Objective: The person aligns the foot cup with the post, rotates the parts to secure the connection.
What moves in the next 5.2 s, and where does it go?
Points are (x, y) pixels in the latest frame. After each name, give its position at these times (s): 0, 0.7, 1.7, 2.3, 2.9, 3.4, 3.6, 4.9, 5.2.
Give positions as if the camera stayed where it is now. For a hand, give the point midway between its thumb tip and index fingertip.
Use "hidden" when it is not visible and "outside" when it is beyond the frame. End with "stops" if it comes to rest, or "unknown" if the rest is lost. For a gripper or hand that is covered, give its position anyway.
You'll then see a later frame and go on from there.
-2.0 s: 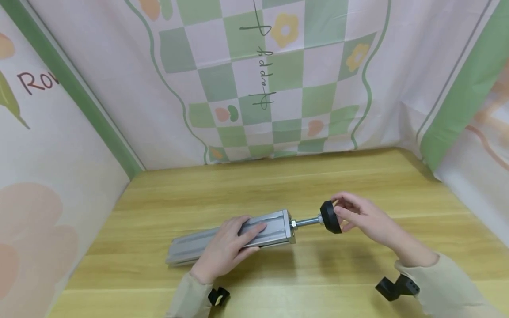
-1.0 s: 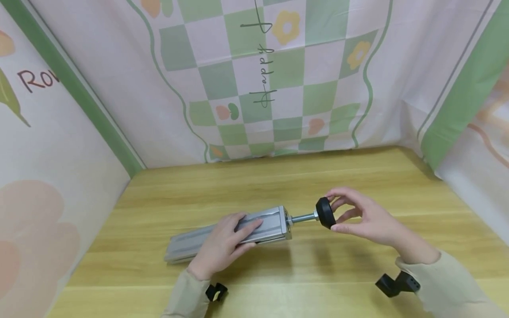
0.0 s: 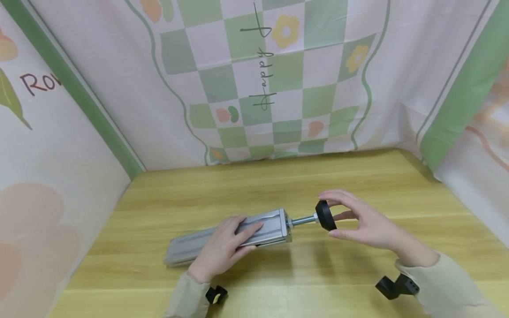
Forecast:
right hand: (333, 215) (337, 220) (337, 208) (341, 222) (339, 218) (340, 210) stops

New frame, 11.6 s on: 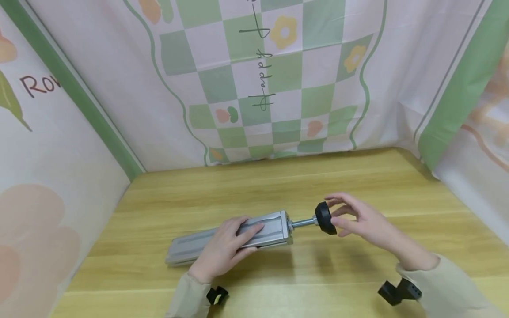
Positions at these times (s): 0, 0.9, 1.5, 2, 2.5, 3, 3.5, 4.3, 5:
right hand: (336, 208) (336, 222) (337, 216) (335, 207) (336, 224) (334, 211) (334, 209) (338, 219) (338, 225)

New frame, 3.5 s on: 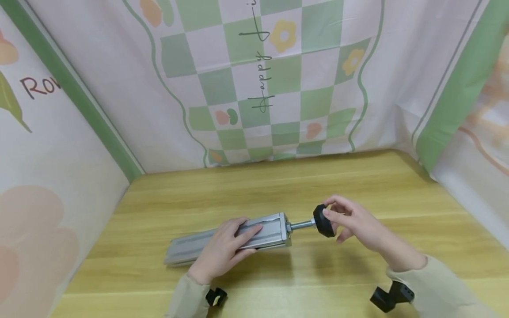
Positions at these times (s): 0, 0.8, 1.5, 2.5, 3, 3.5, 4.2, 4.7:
silver aluminum post: (228, 238) (228, 238) (229, 239) (227, 237) (228, 237) (227, 238) (230, 237) (237, 223)
left hand: (270, 238) (271, 238) (272, 239) (270, 237) (271, 237) (271, 238) (273, 238) (279, 226)
right hand: (333, 210) (337, 220) (337, 226) (330, 209) (334, 220) (332, 219) (329, 221) (335, 214)

